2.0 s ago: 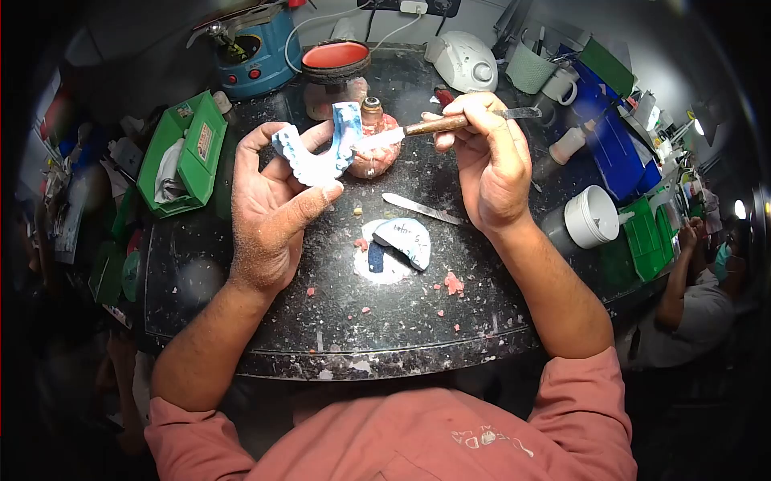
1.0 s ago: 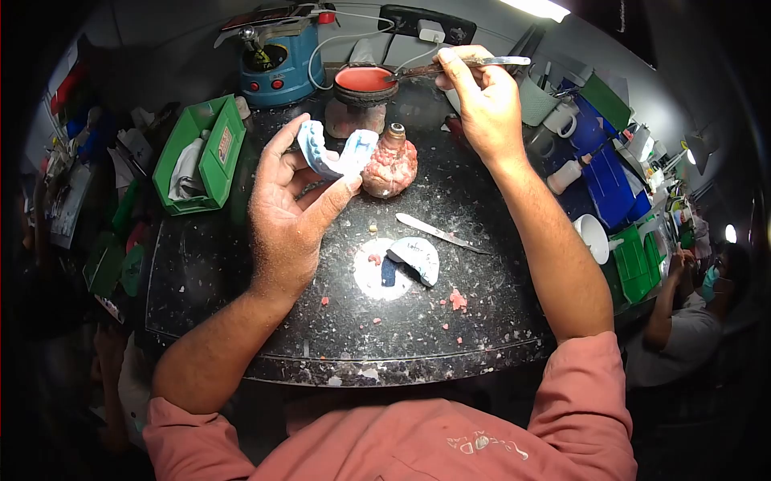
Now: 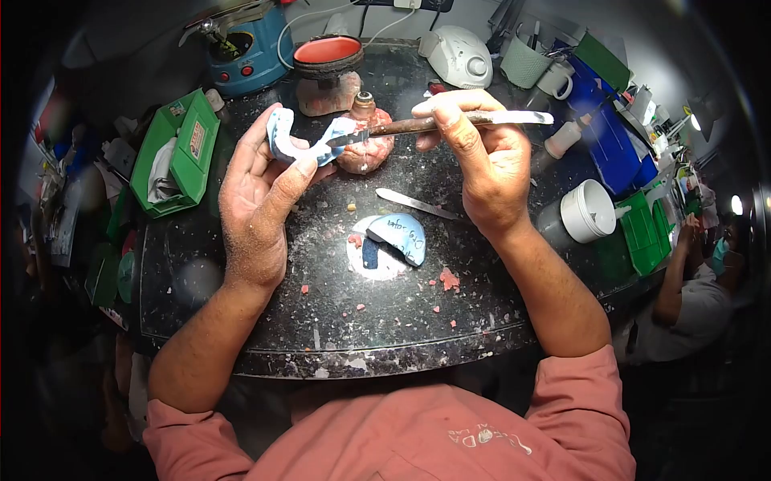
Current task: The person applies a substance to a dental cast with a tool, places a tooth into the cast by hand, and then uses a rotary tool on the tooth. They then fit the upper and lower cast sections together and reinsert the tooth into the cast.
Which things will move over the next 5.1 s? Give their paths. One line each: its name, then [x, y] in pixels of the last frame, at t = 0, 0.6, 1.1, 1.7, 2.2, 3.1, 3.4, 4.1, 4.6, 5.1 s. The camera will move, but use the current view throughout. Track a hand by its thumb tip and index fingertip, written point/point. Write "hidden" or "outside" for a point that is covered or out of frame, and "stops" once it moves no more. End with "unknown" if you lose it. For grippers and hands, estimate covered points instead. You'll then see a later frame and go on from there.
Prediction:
blue horseshoe-shaped dental cast: [306, 142] [307, 144] [307, 144] [309, 145] [312, 140] [306, 145] [294, 173] [318, 182] [310, 184] [312, 185]
wooden-handled wax knife: [434, 124] [436, 136] [438, 124] [434, 121] [455, 113] [420, 39] [441, 86] [439, 93] [390, 153] [393, 161]
left hand: [307, 159]/[283, 111] [324, 175]/[279, 100] [326, 176]/[276, 101] [326, 183]/[274, 103] [312, 171]/[287, 112] [268, 143]/[297, 129] [268, 147]/[319, 153] [358, 230]/[354, 157] [352, 213]/[338, 156] [352, 215]/[340, 159]
right hand: [443, 118]/[427, 112] [420, 143]/[420, 128] [439, 122]/[429, 112] [446, 114]/[428, 110] [483, 97]/[464, 97] [440, 27]/[426, 34] [474, 79]/[453, 79] [473, 80]/[453, 81] [414, 140]/[398, 131] [394, 163]/[388, 144]

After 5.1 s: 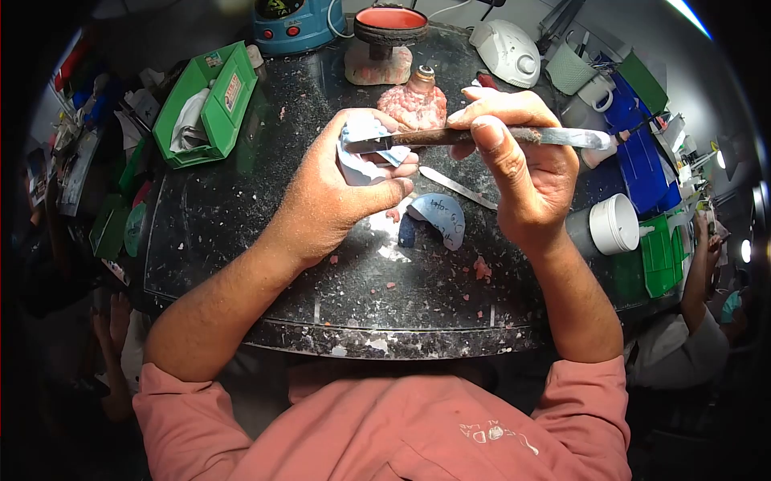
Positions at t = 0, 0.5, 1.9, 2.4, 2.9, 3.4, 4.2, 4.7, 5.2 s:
blue horseshoe-shaped dental cast: [365, 149] [365, 145] [387, 148] [381, 146] [378, 143] [381, 147] [383, 154] [347, 119] [300, 117]
wooden-handled wax knife: [470, 136] [473, 126] [510, 73] [464, 116] [469, 122] [471, 122] [487, 124] [529, 161] [511, 174]
left hand: [406, 187]/[397, 128] [407, 189]/[396, 120] [428, 203]/[415, 124] [420, 195]/[409, 126] [428, 197]/[410, 110] [427, 194]/[409, 132] [420, 196]/[411, 135] [391, 155]/[372, 100] [283, 82]/[331, 86]
right hand: [471, 138]/[466, 118] [498, 114]/[480, 108] [545, 71]/[521, 69] [495, 95]/[467, 92] [495, 97]/[470, 87] [499, 100]/[475, 93] [495, 118]/[484, 106] [512, 132]/[522, 139] [409, 185]/[408, 176]

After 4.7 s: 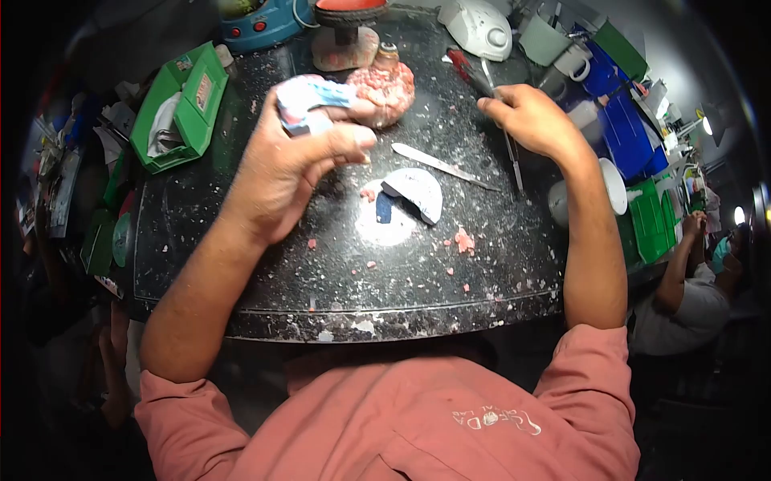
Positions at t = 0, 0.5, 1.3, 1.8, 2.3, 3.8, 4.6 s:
blue horseshoe-shaped dental cast: [308, 101] [266, 106] [330, 144] [347, 140] [369, 143] [375, 151] [371, 147]
wooden-handled wax knife: [504, 130] [484, 142] hidden hidden hidden hidden hidden
small ivory artificial tooth: hidden hidden [425, 131] [431, 132] [408, 163] hidden [407, 165]
left hand: [354, 130]/[334, 81] [245, 74]/[295, 73] [305, 114]/[355, 117] [310, 113]/[367, 116] [322, 125]/[377, 116] [332, 127]/[371, 121] [318, 121]/[369, 120]
right hand: [484, 102]/[496, 109] [381, 162]/[379, 154] [442, 125]/[415, 120] [439, 145]/[426, 120] [420, 170]/[426, 146] [420, 181]/[410, 157] [421, 177]/[414, 158]

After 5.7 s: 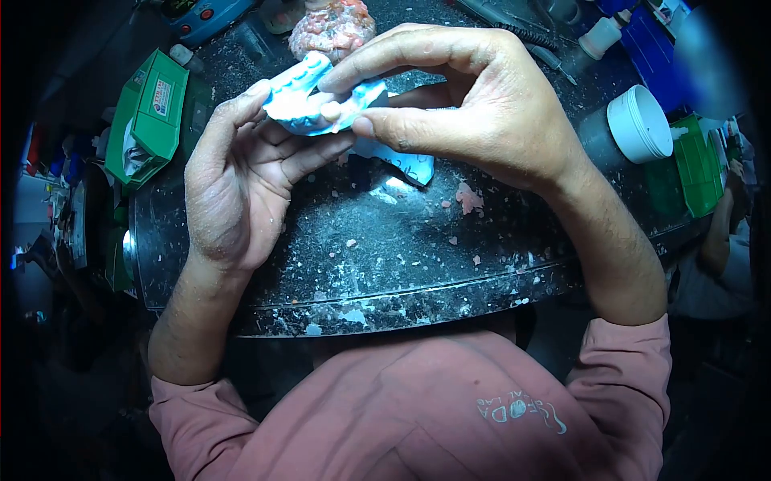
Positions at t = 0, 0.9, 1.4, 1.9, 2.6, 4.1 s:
blue horseshoe-shaped dental cast: [311, 101] [312, 100] [293, 63] [292, 74] [266, 72] [250, 73]
left hand: [223, 93]/[301, 73] [233, 98]/[298, 80] [220, 88]/[272, 49] [232, 116]/[259, 65] [199, 123]/[242, 70] [200, 128]/[210, 82]
right hand: [364, 126]/[344, 89] [368, 119]/[357, 97] [420, 15]/[416, 5] [405, 31]/[373, 18] [392, 58]/outside [313, 242]/[334, 10]

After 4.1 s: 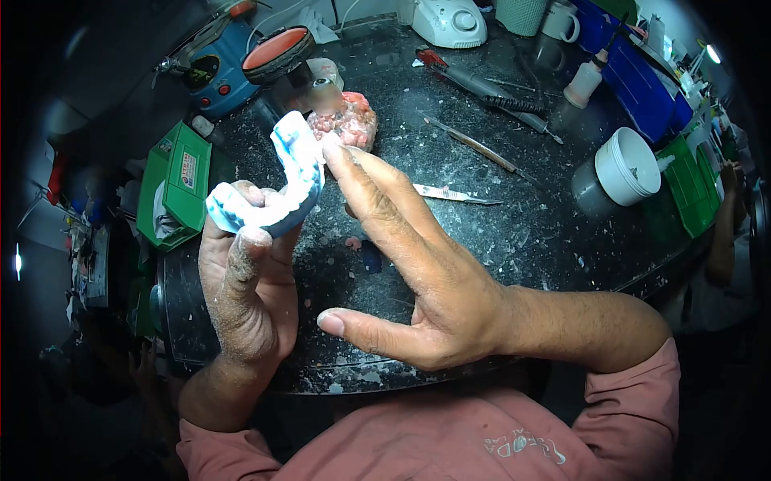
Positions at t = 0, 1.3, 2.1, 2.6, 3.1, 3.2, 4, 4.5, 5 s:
blue horseshoe-shaped dental cast: [277, 190] [286, 213] [307, 234] [311, 263] [304, 267] [302, 267] [293, 268] [303, 238] [311, 237]
small ivory artificial tooth: hidden [320, 173] [340, 252] [342, 290] [338, 294] [338, 293] [336, 285] [324, 246] [337, 241]
left hand: [245, 241]/[243, 190] [286, 283]/[262, 174] [241, 216]/[312, 198] [209, 244]/[273, 211] [213, 231]/[298, 204] [213, 226]/[304, 201] [216, 244]/[287, 218] [229, 217]/[294, 202] [239, 215]/[314, 200]
right hand: [336, 325]/[338, 148] [348, 329]/[333, 151] [368, 264]/[324, 227] [366, 290]/[329, 264] [365, 297]/[331, 282] [365, 299]/[333, 281] [364, 289]/[333, 279] [351, 279]/[310, 210] [366, 252]/[337, 212]

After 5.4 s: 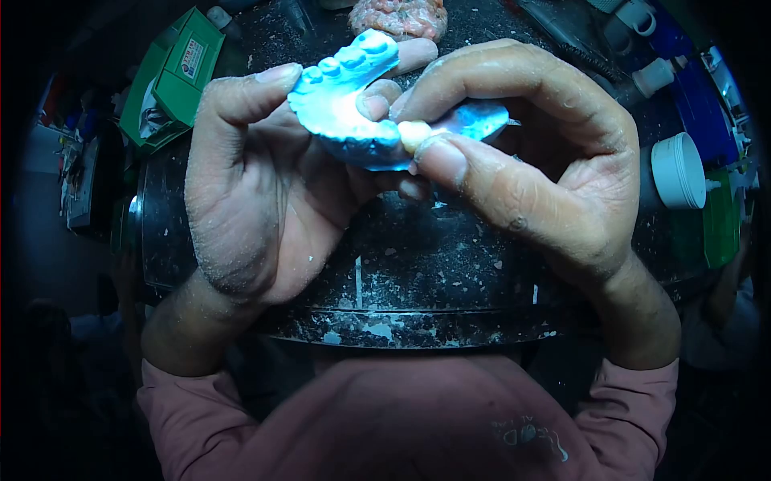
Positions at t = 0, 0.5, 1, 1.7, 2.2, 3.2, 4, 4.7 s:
blue horseshoe-shaped dental cast: [367, 114] [378, 104] [388, 104] [291, 43] [282, 36] [328, 59] [301, 9] [248, 11]
small ivory artificial tooth: [414, 135] [408, 112] [416, 108] hidden hidden [419, 13] hidden hidden
left hand: [242, 61]/[402, 48] [277, 62]/[392, 62] [286, 61]/[397, 64] [171, 87]/outside [195, 60]/outside [225, 153]/outside [221, 41]/outside [147, 30]/outside
right hand: [450, 155]/[418, 106] [497, 89]/[412, 61] [489, 92]/[420, 70] [506, 55]/[464, 24] [499, 56]/[469, 46] [491, 155]/[442, 119] [551, 36]/[570, 65] [530, 24]/[541, 49]

